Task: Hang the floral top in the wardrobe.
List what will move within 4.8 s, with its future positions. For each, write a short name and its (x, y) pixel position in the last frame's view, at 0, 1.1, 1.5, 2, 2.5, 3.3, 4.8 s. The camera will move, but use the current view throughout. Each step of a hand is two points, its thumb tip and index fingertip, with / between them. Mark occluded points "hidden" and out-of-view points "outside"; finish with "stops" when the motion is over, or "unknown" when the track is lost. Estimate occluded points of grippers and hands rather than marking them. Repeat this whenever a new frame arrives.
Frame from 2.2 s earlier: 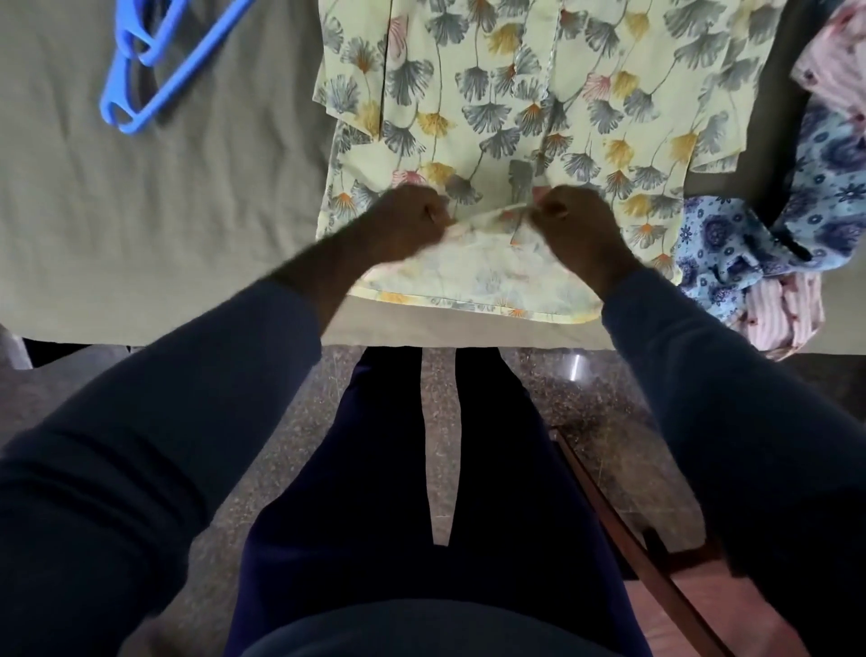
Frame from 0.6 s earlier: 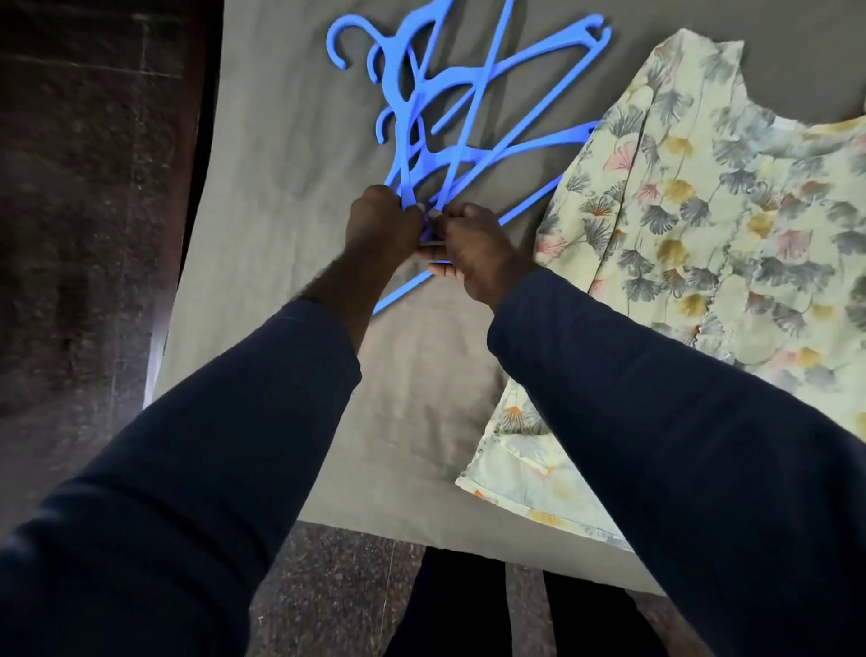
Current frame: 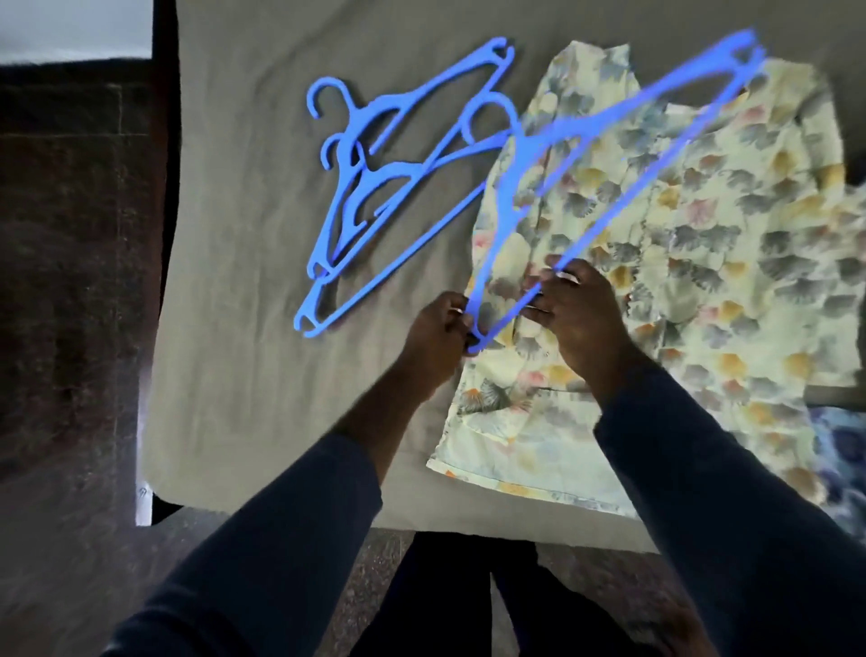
yellow floral top: (656, 278) (624, 270) (624, 259) (628, 276) (631, 282) (635, 291) (618, 283)
blue plastic hanger: (582, 169) outside outside (707, 630) (632, 621) (638, 546) hidden
left hand: (462, 323)/(470, 318) (654, 455)/(686, 410) (726, 401)/(695, 411) (708, 425)/(663, 422) (707, 430)/(653, 413) (556, 393)/(554, 383) (533, 411)/(535, 396)
right hand: (531, 277)/(540, 264) outside outside (681, 644)/(682, 643) (630, 615)/(625, 616) (615, 571)/(608, 577) (670, 417)/(651, 388)

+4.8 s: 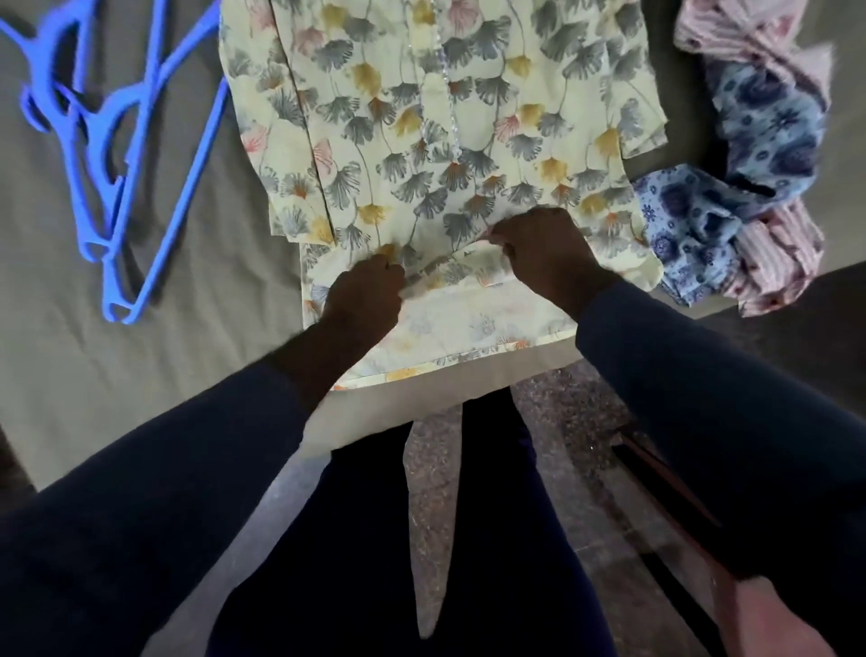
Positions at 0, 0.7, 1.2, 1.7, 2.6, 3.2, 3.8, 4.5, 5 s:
yellow floral top: (440, 135) (453, 140) (444, 176) (456, 196) (451, 220) (435, 219) (429, 216) (435, 200) (426, 213)
blue plastic hanger: hidden hidden hidden hidden (433, 133) (474, 73) (475, 52) (434, 47) (403, 44)
left hand: (391, 297)/(390, 282) (411, 242)/(382, 219) (373, 313)/(373, 313) (429, 178)/(414, 130) (300, 281)/(266, 285) (300, 350)/(299, 366) (288, 312)/(292, 337) (270, 209)/(261, 219) (152, 239)/(130, 234)
right hand: (512, 246)/(490, 227) (478, 201)/(494, 165) (532, 271)/(525, 276) (430, 102)/(419, 93) (431, 139)/(433, 118) (469, 29)/(452, 29) (462, 6)/outside outside outside

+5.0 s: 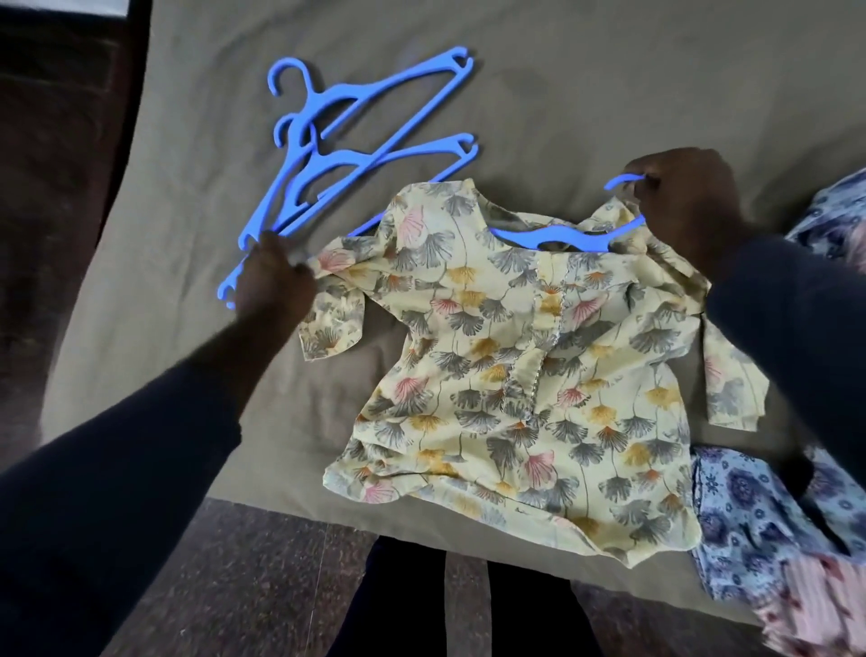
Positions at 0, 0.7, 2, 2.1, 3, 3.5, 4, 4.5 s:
yellow floral top: (521, 373) (539, 375) (529, 398) (530, 397) (509, 382) (515, 382) (552, 377) hidden
blue plastic hanger: (575, 241) (545, 247) (542, 254) (545, 257) (560, 220) (566, 217) (677, 158) hidden
left hand: (299, 266)/(286, 251) (528, 233)/(532, 209) (534, 224)/(523, 219) (538, 229)/(526, 219) (382, 197)/(379, 200) (393, 218)/(379, 201) (487, 139)/(467, 146) unknown
right hand: (640, 187)/(622, 184) (733, 256)/(734, 254) (617, 450)/(628, 460) (630, 438)/(640, 457) (587, 231)/(608, 199) (618, 201)/(612, 194) (770, 137)/(763, 127) unknown

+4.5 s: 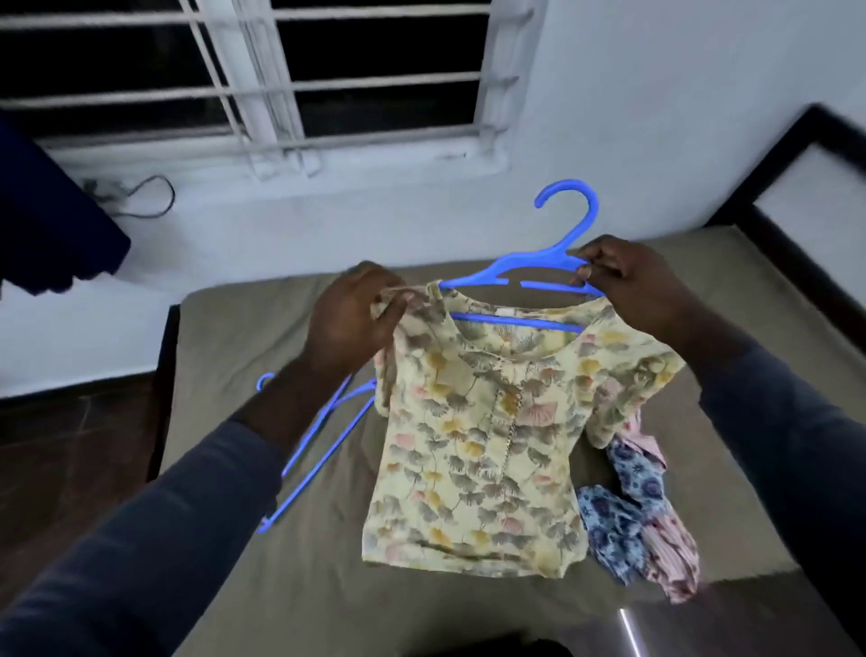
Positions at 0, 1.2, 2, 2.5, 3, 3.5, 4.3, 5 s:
yellow floral top: (494, 427) (668, 570) (695, 619) (669, 545) (676, 606) outside hidden hidden
blue plastic hanger: (530, 284) outside outside outside outside outside hidden hidden
left hand: (404, 296)/(400, 287) (799, 29)/(731, 76) unknown
right hand: (580, 273)/(575, 272) outside unknown

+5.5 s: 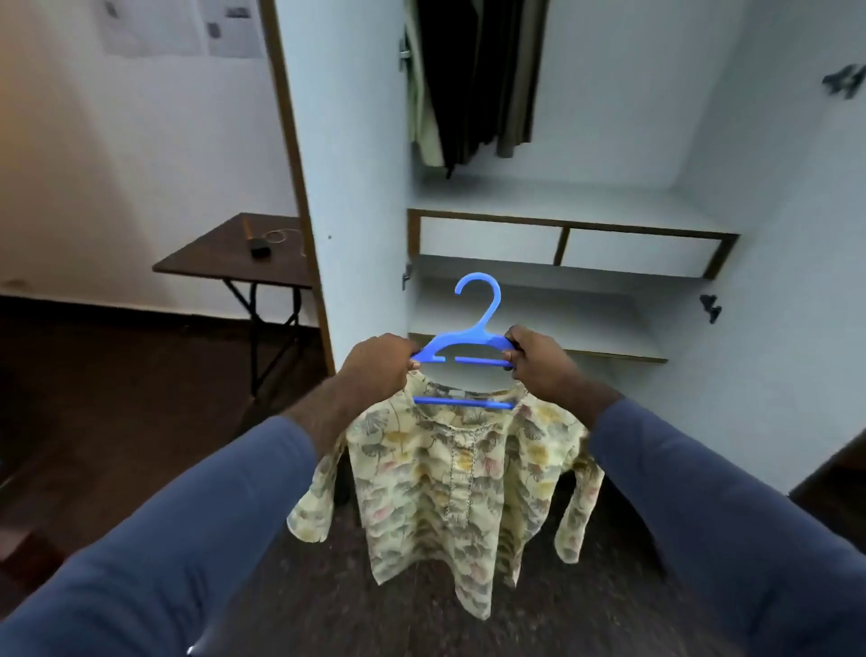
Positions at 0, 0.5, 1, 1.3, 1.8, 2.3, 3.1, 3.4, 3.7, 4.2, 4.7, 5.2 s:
yellow floral top: (453, 481) (556, 301) (600, 165) (601, 81) (586, 23) outside outside outside outside outside outside outside
blue plastic hanger: (467, 363) (575, 200) (617, 60) outside outside outside outside outside outside outside outside outside
left hand: (415, 357)/(411, 355) (516, 192)/(505, 199) (559, 65)/(548, 76) outside outside outside outside outside outside outside outside outside
right hand: (511, 351)/(511, 356) (618, 185)/(616, 189) (656, 35)/(652, 41) outside outside outside outside outside outside outside outside outside

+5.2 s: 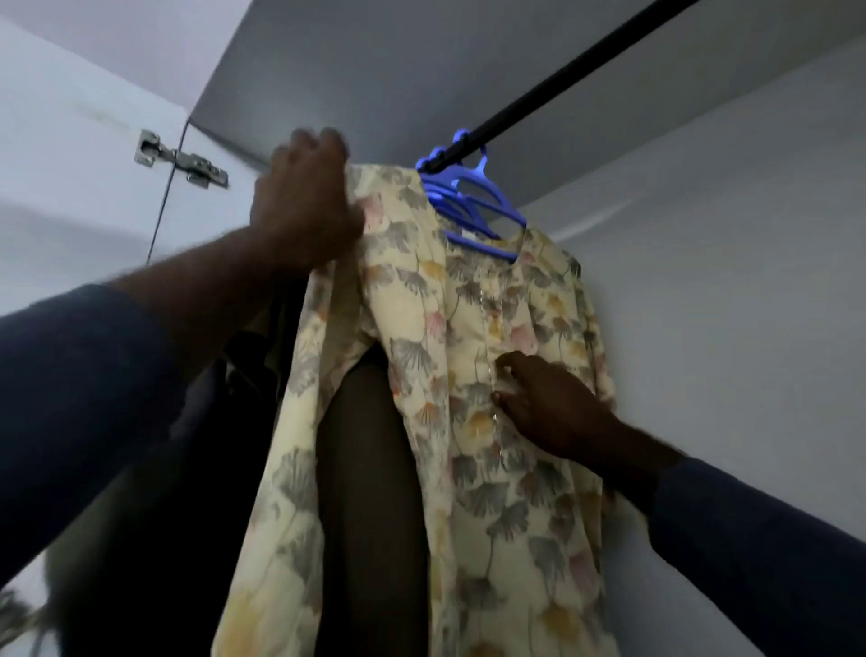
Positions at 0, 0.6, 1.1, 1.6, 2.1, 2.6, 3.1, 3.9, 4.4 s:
yellow floral top: (467, 433) (460, 442) (443, 444) (466, 445) (475, 458) (487, 476) (489, 496) (494, 482) (494, 477)
left hand: (353, 207)/(339, 159) (313, 641)/(352, 613) outside (421, 539)/(424, 527) (295, 400)/(304, 400) (348, 391)/(343, 409) (366, 394)/(370, 381) (340, 385)/(320, 330) (373, 401)/(344, 375)
right hand: (492, 393)/(496, 358) (564, 649)/outside (599, 621)/(606, 637) (550, 478)/(547, 459) (272, 343)/(312, 362) (381, 334)/(385, 348) (352, 363)/(386, 375) (444, 394)/(454, 399) (521, 361)/(502, 360)

